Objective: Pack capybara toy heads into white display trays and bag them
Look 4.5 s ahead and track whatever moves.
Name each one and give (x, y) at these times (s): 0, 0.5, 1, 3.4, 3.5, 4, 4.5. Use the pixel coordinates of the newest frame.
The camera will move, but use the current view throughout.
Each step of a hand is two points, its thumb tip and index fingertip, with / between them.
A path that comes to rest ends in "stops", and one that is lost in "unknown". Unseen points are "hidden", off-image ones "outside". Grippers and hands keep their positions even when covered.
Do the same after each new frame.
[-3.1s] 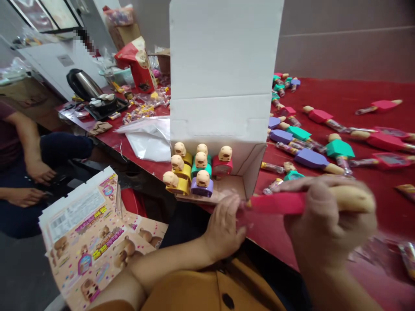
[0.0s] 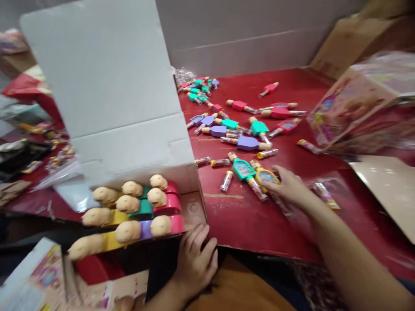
capybara display box: (139, 186) (158, 179) (162, 178) (161, 179) (164, 178) (165, 177) (151, 185)
yellow capybara toy: (268, 180) (291, 183) (187, 198) (298, 183) stops
green capybara toy: (244, 169) (244, 169) (244, 169) hidden (174, 206) (185, 187) (190, 185)
left hand: (210, 249)/(214, 239) (210, 239)/(208, 225) (213, 240)/(209, 226) (215, 237)/(211, 222) (218, 238)/(213, 223) (216, 239)/(214, 228) (212, 234)/(213, 222)
right hand: (259, 178)/(267, 167) (280, 160)/(284, 156) (177, 196)/(179, 187) unknown

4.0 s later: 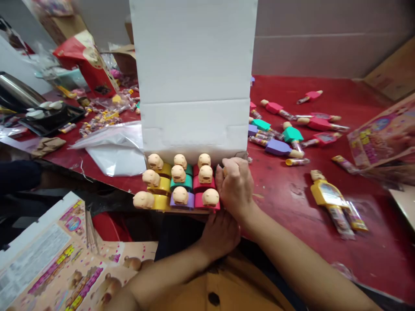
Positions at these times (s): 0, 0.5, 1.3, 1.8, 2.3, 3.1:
capybara display box: (195, 160) (182, 164) (184, 159) (202, 156) (203, 157) (182, 167)
green capybara toy: (292, 135) (292, 135) (371, 152) (245, 193) (235, 187) (220, 193)
right hand: (221, 167)/(221, 161) (269, 147)/(264, 139) outside/(342, 130) (233, 204)/(237, 193) (224, 196)/(230, 181) (282, 118)/(282, 125)

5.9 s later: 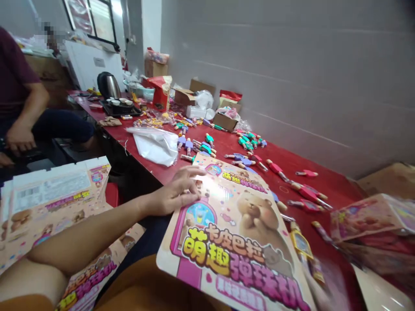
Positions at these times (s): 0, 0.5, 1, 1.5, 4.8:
capybara display box: (233, 220) (228, 193) (228, 189) (225, 190) (268, 204)
left hand: (193, 192)/(196, 193) (181, 195)/(181, 195) (185, 189)/(186, 187) (185, 191)/(181, 192) unknown

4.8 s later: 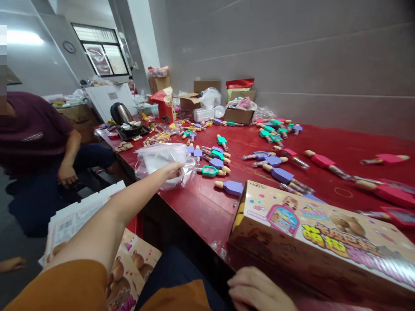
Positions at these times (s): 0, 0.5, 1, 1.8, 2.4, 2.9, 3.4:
clear plastic bag: hidden (160, 175) (140, 188) (208, 245) (158, 248) (174, 216) (319, 112)

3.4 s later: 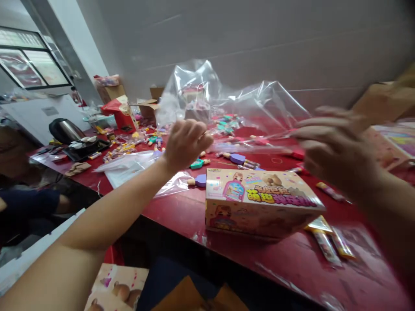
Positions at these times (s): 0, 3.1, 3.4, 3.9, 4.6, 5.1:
clear plastic bag: (233, 108) (238, 187) (238, 172) (243, 173) (246, 173) (228, 178)
left hand: (201, 132)/(201, 139) (175, 189)/(165, 186) (178, 168)/(179, 169) (175, 140)/(173, 153) (188, 155)/(171, 142) (173, 132)/(162, 125)

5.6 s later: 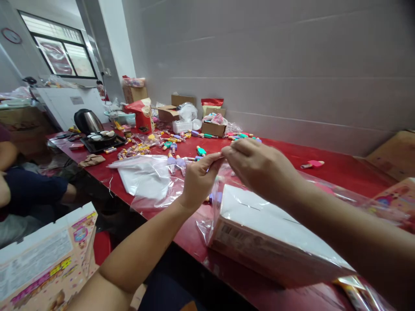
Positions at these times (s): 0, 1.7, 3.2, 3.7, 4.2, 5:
clear plastic bag: (272, 212) (304, 211) (277, 211) (285, 217) (291, 226) (271, 217)
left hand: (223, 160)/(228, 156) (251, 156)/(243, 158) (231, 227)/(234, 235) (232, 229)/(234, 236) (233, 220)/(233, 229) (213, 223)/(195, 191)
right hand: (230, 151)/(229, 157) outside/(270, 291) unknown

